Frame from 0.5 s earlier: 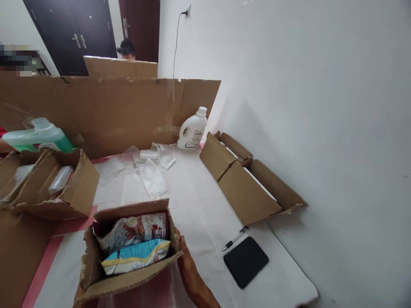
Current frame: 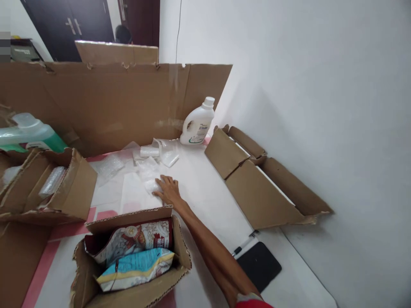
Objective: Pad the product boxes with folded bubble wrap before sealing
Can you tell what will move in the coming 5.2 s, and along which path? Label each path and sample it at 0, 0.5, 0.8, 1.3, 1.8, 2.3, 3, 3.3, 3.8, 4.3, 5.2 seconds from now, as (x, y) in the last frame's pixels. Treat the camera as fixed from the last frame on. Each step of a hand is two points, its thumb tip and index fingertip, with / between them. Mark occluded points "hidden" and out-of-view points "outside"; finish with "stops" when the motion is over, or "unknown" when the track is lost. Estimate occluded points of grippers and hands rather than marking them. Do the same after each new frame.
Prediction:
cardboard box with blue and maroon snack bags: (132, 261) (136, 258) (130, 266) (123, 278) (120, 286) (120, 273) (125, 240) (133, 228) (131, 235) (138, 206) (140, 198)
bubble wrap sheet: (150, 174) (151, 180) (149, 179) (149, 178) (151, 178) (151, 178) (172, 174) (180, 176) (185, 183) (236, 182) (139, 285)
right hand: (155, 192)/(155, 180) (160, 193)/(158, 186) (161, 194)/(159, 186) (161, 193)/(160, 186) (161, 193)/(160, 186) (162, 193)/(160, 186) (186, 175)/(181, 180) (199, 177)/(194, 183) (214, 184)/(206, 185) (296, 203)/(287, 195) outside

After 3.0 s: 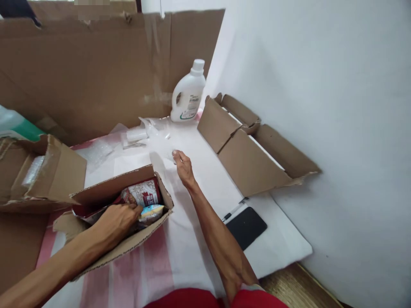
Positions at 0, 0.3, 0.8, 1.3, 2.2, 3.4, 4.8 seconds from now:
cardboard box with blue and maroon snack bags: (119, 218) (122, 207) (119, 213) (125, 188) (127, 184) stops
bubble wrap sheet: (164, 154) (176, 159) (184, 172) (253, 172) (135, 283) (133, 252) (141, 270)
left hand: (133, 215)/(137, 220) (140, 213)/(142, 198) (154, 265)/(154, 251) (145, 218)/(144, 206) outside/(100, 279) (130, 280)/(133, 262) (130, 288)/(145, 283)
right hand: (174, 151)/(170, 157) (188, 152)/(183, 159) (202, 157)/(195, 160) (282, 164)/(273, 157) outside/(166, 277) (148, 275)/(145, 261) (162, 290)/(151, 284)

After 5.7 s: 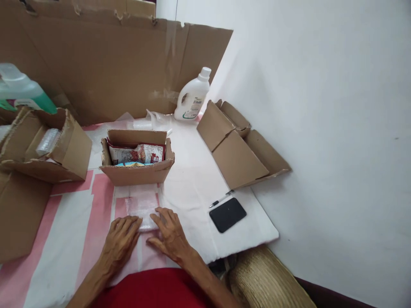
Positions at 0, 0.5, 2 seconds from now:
bubble wrap sheet: (144, 214) (142, 207) (140, 158)
left hand: (136, 231)/(142, 222) (134, 204)/(131, 195) (140, 151)/(144, 147)
right hand: (149, 236)/(149, 215) (151, 204)/(155, 203) unknown

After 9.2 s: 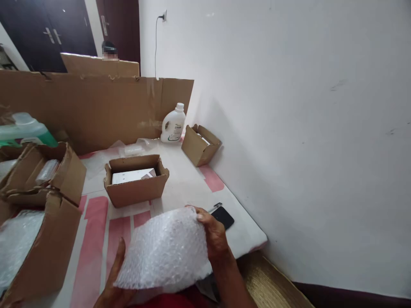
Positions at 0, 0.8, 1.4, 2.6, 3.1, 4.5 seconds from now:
bubble wrap sheet: (164, 250) (133, 235) (136, 239) (143, 253) (145, 244) (149, 234)
left hand: (120, 236)/(144, 246) (125, 250)/(119, 248) (125, 238)/(119, 213) (134, 262)/(129, 272) (133, 276)/(141, 264) (141, 251)/(144, 240)
right hand: (193, 214)/(184, 218) (124, 260)/(123, 254) (156, 236)/(146, 236) (153, 259)/(154, 248) (152, 257)/(157, 237) (158, 251)/(154, 237)

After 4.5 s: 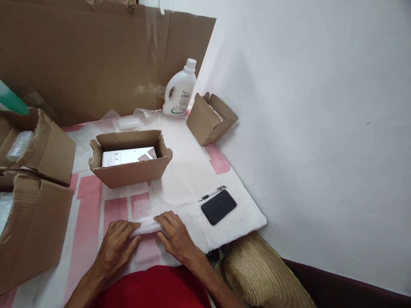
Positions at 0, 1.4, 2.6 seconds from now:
bubble wrap sheet: (146, 218) (147, 221) (125, 151)
left hand: (137, 235)/(141, 224) (145, 229)/(145, 216) (113, 150)/(110, 154)
right hand: (156, 234)/(152, 221) (157, 227)/(158, 225) (124, 143)/(134, 142)

